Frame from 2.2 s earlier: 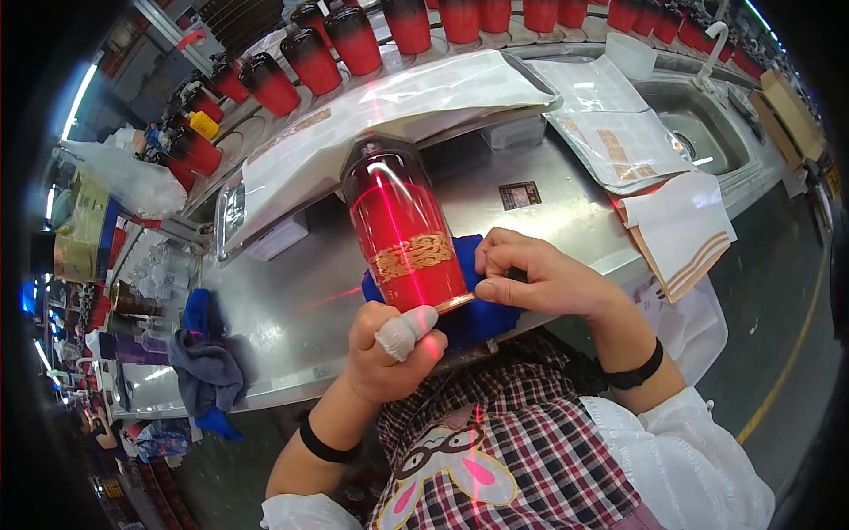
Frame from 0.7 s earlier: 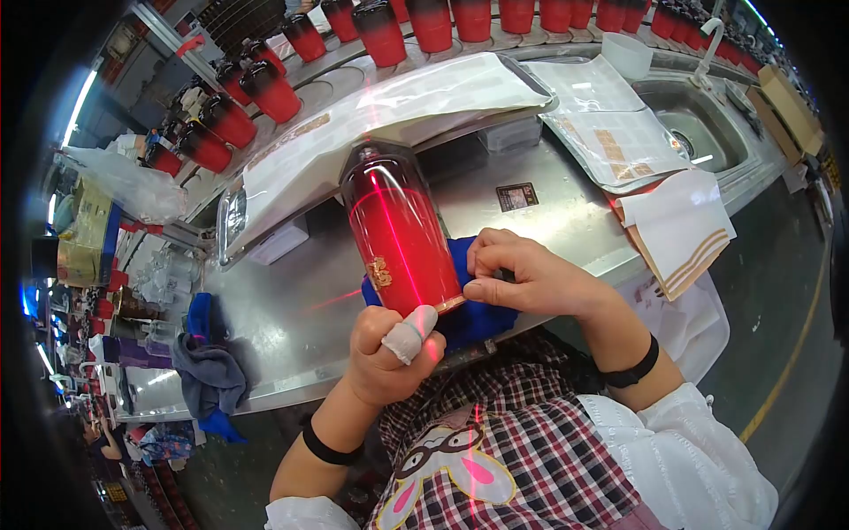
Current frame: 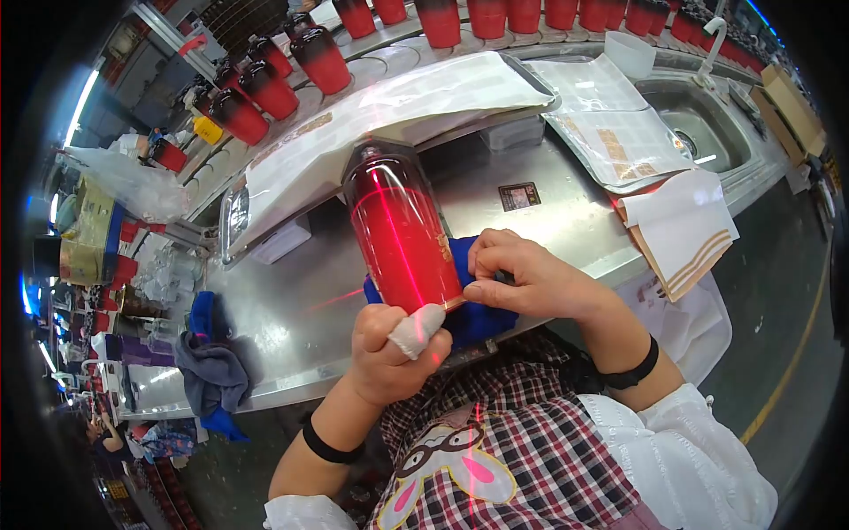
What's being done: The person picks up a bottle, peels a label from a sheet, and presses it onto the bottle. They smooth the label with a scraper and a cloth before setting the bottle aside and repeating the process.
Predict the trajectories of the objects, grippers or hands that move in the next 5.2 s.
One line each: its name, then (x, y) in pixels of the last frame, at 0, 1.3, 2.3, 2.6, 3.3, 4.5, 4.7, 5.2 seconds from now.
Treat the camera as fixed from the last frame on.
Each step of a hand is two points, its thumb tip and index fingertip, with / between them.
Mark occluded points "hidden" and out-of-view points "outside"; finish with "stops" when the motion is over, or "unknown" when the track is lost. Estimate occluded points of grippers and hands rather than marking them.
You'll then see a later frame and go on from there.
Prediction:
dark green scraper: hidden (492, 286) (498, 310) (494, 313) hidden hidden hidden hidden
left hand: (435, 341)/(444, 340) (437, 313)/(382, 262) (435, 318)/(380, 267) (442, 332)/(437, 302) (414, 328)/(378, 288) (394, 315)/(365, 270) (396, 313)/(367, 269) (433, 320)/(368, 262)
right hand: (470, 299)/(486, 288) (468, 307)/(469, 274) (486, 301)/(480, 285) (486, 301)/(471, 279) (457, 322)/(447, 297) (449, 317)/(460, 305) (448, 317)/(461, 304) (454, 309)/(467, 299)

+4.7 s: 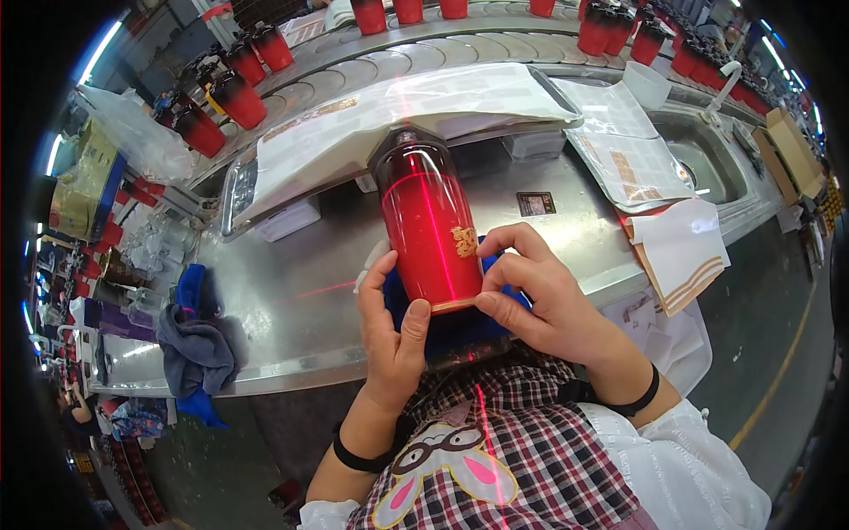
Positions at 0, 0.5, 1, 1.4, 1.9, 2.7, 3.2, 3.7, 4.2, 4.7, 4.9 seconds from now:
dark green scraper: hidden hidden hidden hidden hidden hidden hidden hidden hidden (511, 287) (481, 306)
left hand: (422, 300)/(393, 253) (460, 310)/(402, 243) (450, 316)/(387, 250) (448, 296)/(390, 239) (439, 315)/(391, 265) (443, 331)/(448, 305) (442, 333)/(444, 302) (453, 338)/(463, 315) (449, 335)/(475, 318) (452, 310)/(401, 253) (452, 310)/(400, 253)
right hand: (479, 307)/(492, 296) (482, 301)/(494, 292) (488, 306)/(503, 289) (479, 309)/(498, 290) (481, 310)/(498, 290) (481, 310)/(500, 291) (480, 310)/(499, 290) (479, 310)/(498, 289) (491, 304)/(497, 278) (510, 300)/(510, 275) (505, 324)/(491, 313)

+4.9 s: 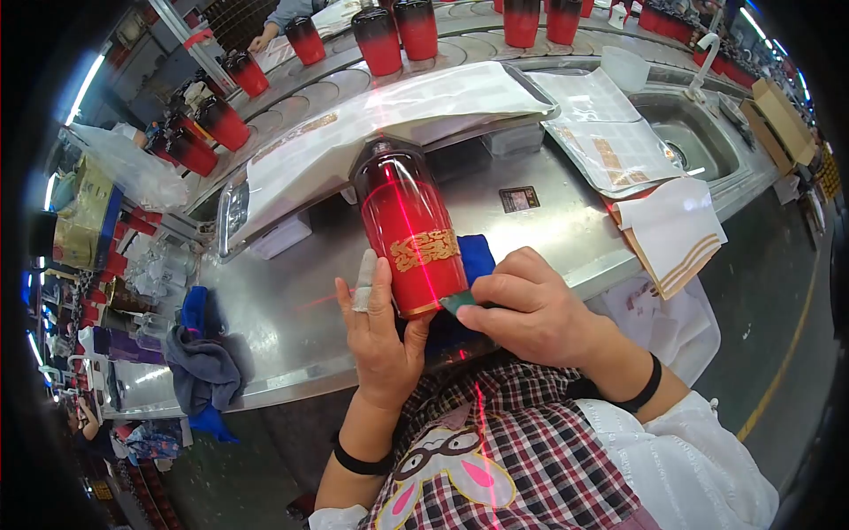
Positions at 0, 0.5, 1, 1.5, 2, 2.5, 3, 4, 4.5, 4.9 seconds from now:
red and black bottle: (407, 228) (408, 228) (406, 227) (403, 224) (401, 224) (403, 226) (403, 222) (416, 209) (412, 216) (413, 220)
dark green scraper: (462, 303) (478, 301) (494, 288) (471, 293) (471, 289) (472, 291) (479, 290) (533, 263) hidden hidden
clear label with gold print: (606, 152) (606, 152) (606, 152) (606, 152) (606, 152) (606, 152) (606, 152) (606, 152) (609, 154) (636, 139)
left hand: (435, 310)/(381, 259) (429, 314)/(385, 272) (440, 332)/(448, 320) (430, 309)/(405, 255) (436, 303)/(391, 246) (436, 306)/(390, 253) (443, 304)/(377, 239) (440, 299)/(472, 266) (421, 317)/(425, 276) (416, 319)/(409, 273)
right hand: (488, 320)/(470, 310) (472, 290)/(473, 267) (482, 272)/(479, 250) (455, 276)/(462, 257) (459, 279)/(466, 260) (462, 278)/(467, 261) (464, 278)/(470, 264) (532, 256)/(524, 224) (635, 155)/(607, 144) (651, 140)/(643, 134)

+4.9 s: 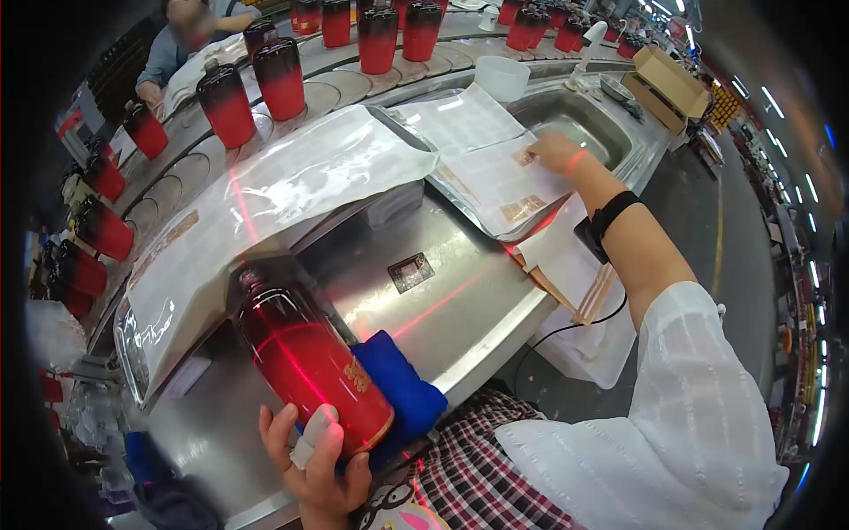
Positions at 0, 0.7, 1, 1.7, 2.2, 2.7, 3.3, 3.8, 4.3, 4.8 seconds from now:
red and black bottle: (312, 358) (312, 357) (315, 363) (288, 421) stops
dark green scraper: hidden hidden hidden hidden (403, 373) (395, 390) (386, 408) (376, 410) (381, 395) (370, 398)
clear label with gold print: (524, 156) (528, 150) (534, 139) (356, 384) (357, 402) (355, 412) (357, 431) (358, 436) (348, 421) (351, 421)
left hand: (356, 456)/(332, 425) (360, 455)/(336, 423) (364, 460)/(339, 429) (352, 413)/(342, 403) (341, 423)/(338, 416) (334, 431)/(334, 423) (333, 447)/(328, 437) (339, 445)/(331, 436) (349, 436)/(321, 441) (325, 446)/(318, 450)
right hand: (541, 153)/(531, 147) (540, 138)/(546, 140) (533, 127)/(536, 125) (378, 395)/(375, 383) (363, 410)/(360, 396) (370, 427)/(353, 405) (358, 439)/(352, 430) (358, 439)/(356, 436) (343, 423)/(346, 412) (368, 459)/(347, 435)

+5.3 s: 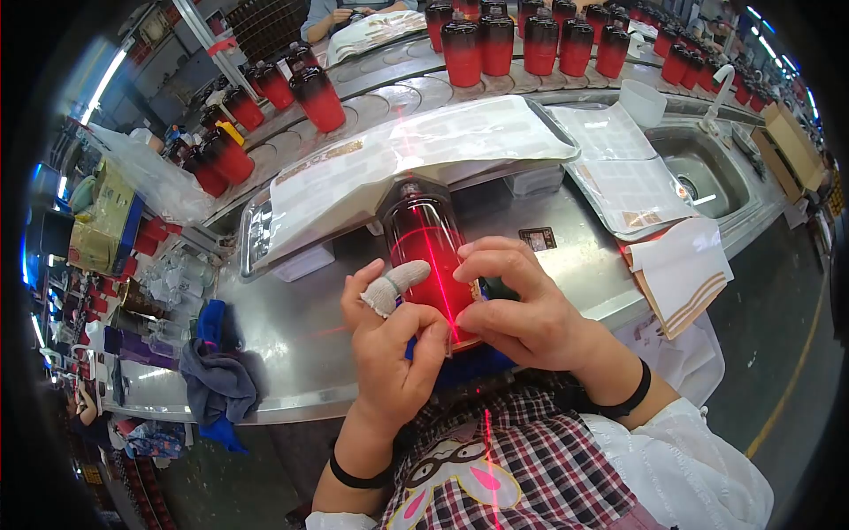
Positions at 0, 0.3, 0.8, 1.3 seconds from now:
clear label with gold print: (459, 335) (459, 325) (447, 328) (424, 321)
left hand: (440, 327)/(438, 323) (438, 321)/(436, 322) (424, 309)/(426, 314) (403, 304)/(414, 300)
right hand: (472, 330)/(471, 319) (474, 334)/(476, 323) (475, 330)/(478, 322) (478, 303)/(478, 296)

